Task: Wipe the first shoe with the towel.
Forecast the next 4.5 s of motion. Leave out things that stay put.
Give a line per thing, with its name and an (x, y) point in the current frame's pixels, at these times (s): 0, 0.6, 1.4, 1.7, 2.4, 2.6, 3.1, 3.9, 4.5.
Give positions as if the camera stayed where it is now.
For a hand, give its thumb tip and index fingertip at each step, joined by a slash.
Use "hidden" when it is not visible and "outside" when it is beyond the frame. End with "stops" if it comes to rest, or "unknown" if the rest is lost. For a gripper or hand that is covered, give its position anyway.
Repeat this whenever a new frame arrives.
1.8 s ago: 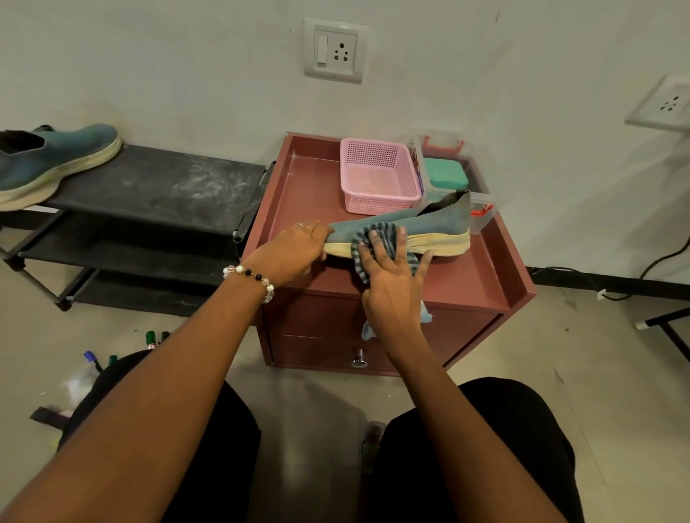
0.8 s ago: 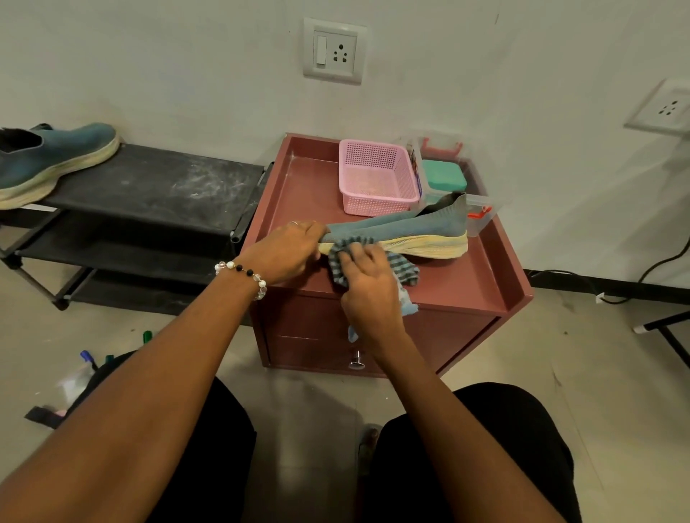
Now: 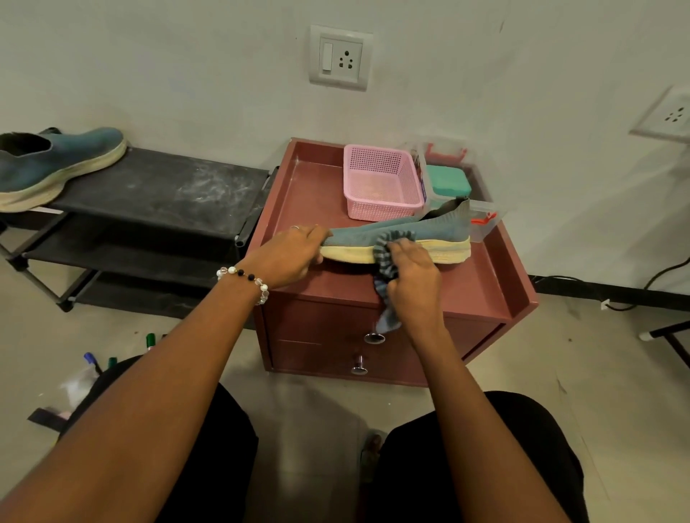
blue slip-on shoe: (398, 236) (397, 234) (393, 233) (392, 234) (390, 232) (386, 238) (377, 247) (369, 236) (368, 236)
blue checked towel: (389, 267) (412, 261) (391, 264) (394, 264) (399, 280) (424, 278) (454, 272) (404, 245) (410, 241)
left hand: (316, 252)/(326, 231) (315, 249)/(324, 230) (308, 248)/(321, 232) (306, 249)/(319, 234) (304, 246)/(319, 234) (312, 257)/(337, 224) (335, 289)/(344, 269) (336, 263)/(342, 234) (353, 246)/(365, 216)
right hand: (398, 281)/(390, 254) (410, 285)/(408, 253) (383, 289)/(375, 260) (407, 283)/(393, 254) (420, 270)/(399, 244) (456, 272)/(444, 254) (484, 264)/(478, 245) (392, 290)/(385, 252) (397, 280)/(395, 246)

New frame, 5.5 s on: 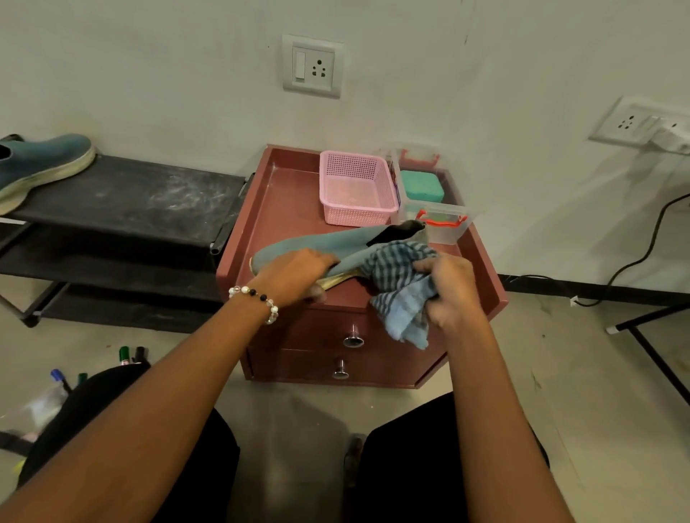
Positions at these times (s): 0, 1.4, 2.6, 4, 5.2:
blue checked towel: (401, 286) (390, 267) (354, 268) (353, 275) (414, 256)
left hand: (325, 295)/(332, 266) (316, 283)/(299, 239) (294, 288)/(298, 238) (309, 282)/(299, 237) (319, 264)/(316, 254)
right hand: (413, 274)/(406, 257) (384, 283)/(364, 249) (323, 294)/(310, 267) (345, 289)/(319, 270) (404, 274)/(411, 245)

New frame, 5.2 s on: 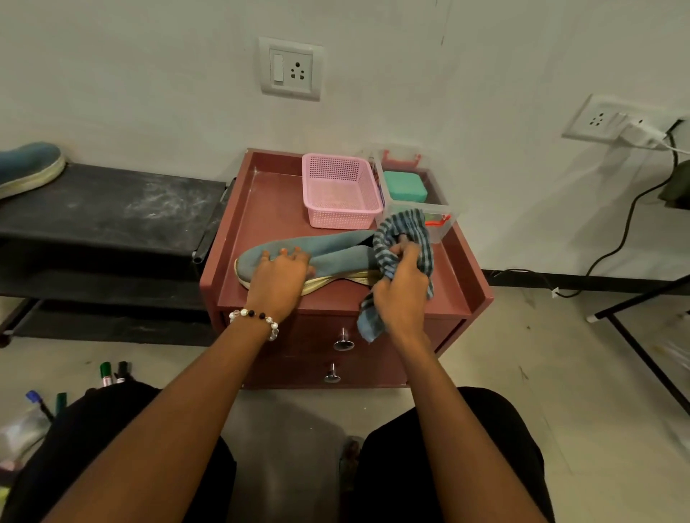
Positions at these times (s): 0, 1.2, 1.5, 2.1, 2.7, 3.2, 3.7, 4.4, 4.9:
blue checked towel: (400, 257) (391, 265) (378, 261) (384, 260) (388, 259) (392, 269) (375, 281) (375, 282) (395, 279)
left hand: (305, 269)/(302, 259) (329, 282)/(299, 235) (327, 282)/(299, 234) (328, 282)/(300, 233) (329, 283)/(301, 234) (329, 283)/(300, 233) (330, 283)/(301, 234) (318, 278)/(301, 233) (330, 282)/(301, 233)
right hand: (392, 275)/(397, 246) (364, 285)/(367, 249) (371, 286)/(351, 248) (368, 279)/(359, 255) (365, 281)/(359, 265) (396, 230)/(394, 231) (342, 287)/(346, 264) (330, 288)/(326, 261) (364, 272)/(367, 252)

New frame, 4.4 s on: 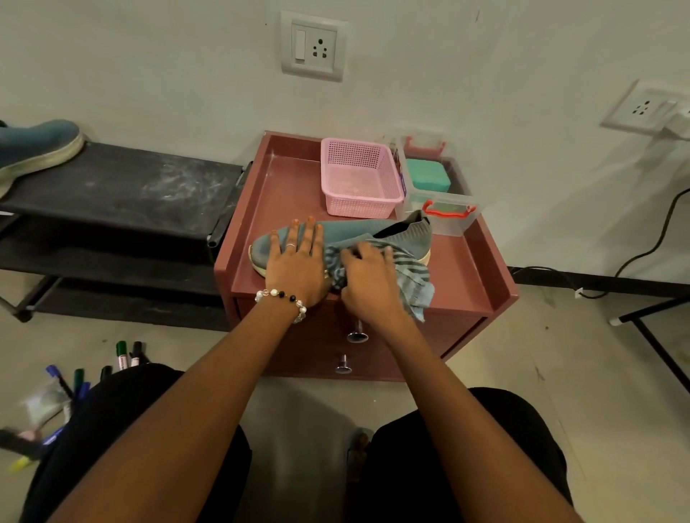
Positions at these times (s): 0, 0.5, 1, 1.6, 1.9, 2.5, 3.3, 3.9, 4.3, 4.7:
blue checked towel: (394, 274) (416, 271) (389, 264) (380, 263) (414, 270) (452, 273) (434, 266) (408, 271) (414, 268) (400, 278)
left hand: (335, 266)/(318, 220) (346, 271)/(318, 219) (343, 271)/(318, 220) (340, 269)/(318, 219) (346, 272)/(317, 219) (351, 269)/(323, 219) (357, 264)/(356, 219) (352, 270)/(353, 224) (347, 269)/(350, 223) (348, 268)/(345, 220)
right hand: (347, 278)/(343, 250) (383, 263)/(387, 242) (364, 279)/(348, 244) (344, 278)/(332, 242) (374, 263)/(376, 241) (469, 256)/(472, 237) (421, 268)/(415, 251) (374, 277)/(387, 240) (388, 273)/(389, 250) (412, 267)/(392, 242)

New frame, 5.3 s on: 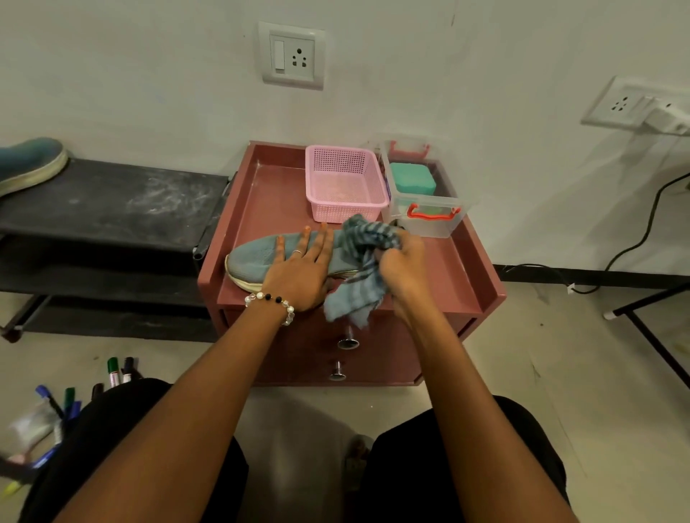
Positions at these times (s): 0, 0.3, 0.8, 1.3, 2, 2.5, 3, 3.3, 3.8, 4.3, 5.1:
blue checked towel: (364, 267) (426, 248) (366, 266) (385, 266) (357, 266) (458, 253) (398, 269) (438, 253) (402, 264) (470, 263) (397, 249)
right hand: (384, 260)/(365, 232) (407, 256)/(419, 224) (360, 284)/(343, 257) (360, 280)/(361, 263) (344, 294)/(332, 260) (481, 254)/(477, 231) (370, 286)/(377, 253) (469, 251)/(457, 229) (368, 287)/(386, 246) (490, 261)/(484, 237) (390, 284)/(406, 229)

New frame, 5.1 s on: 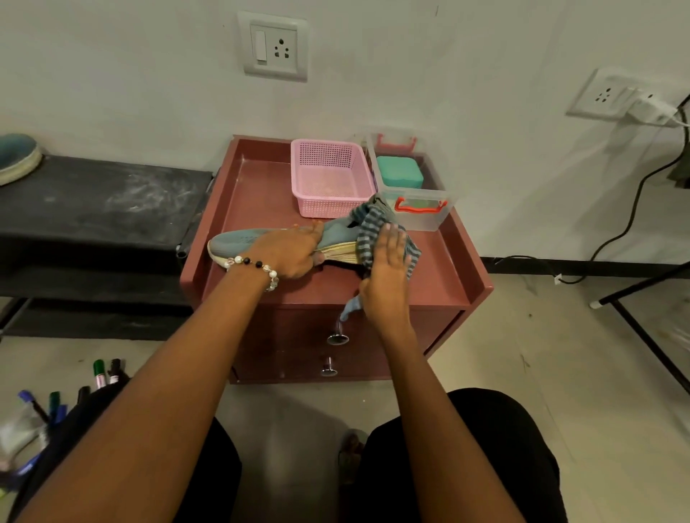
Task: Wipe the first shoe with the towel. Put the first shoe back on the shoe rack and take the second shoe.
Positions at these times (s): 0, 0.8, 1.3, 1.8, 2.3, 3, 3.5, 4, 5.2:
blue slip-on shoe: (304, 244) (307, 250) (309, 251) (307, 251) (309, 252) (308, 253) (313, 266) (308, 277) (40, 183)
blue checked towel: (382, 243) (367, 266) (453, 254) (392, 301) (433, 273) (439, 276) (439, 276) (439, 276) hidden
left hand: (319, 256)/(317, 220) (320, 267)/(320, 229) (326, 264)/(322, 241) (325, 255)/(325, 230) (295, 235)/(295, 227) (306, 228)/(295, 217) (358, 252)/(266, 250) (284, 276)/(290, 283) outside
right hand: (377, 278)/(393, 223) (363, 275)/(378, 244) (472, 247)/(464, 231) (409, 269)/(399, 263) (422, 213)/(415, 220) (352, 228)/(340, 215) (357, 253)/(368, 247) (360, 274)/(365, 279) (53, 144)/(51, 173)

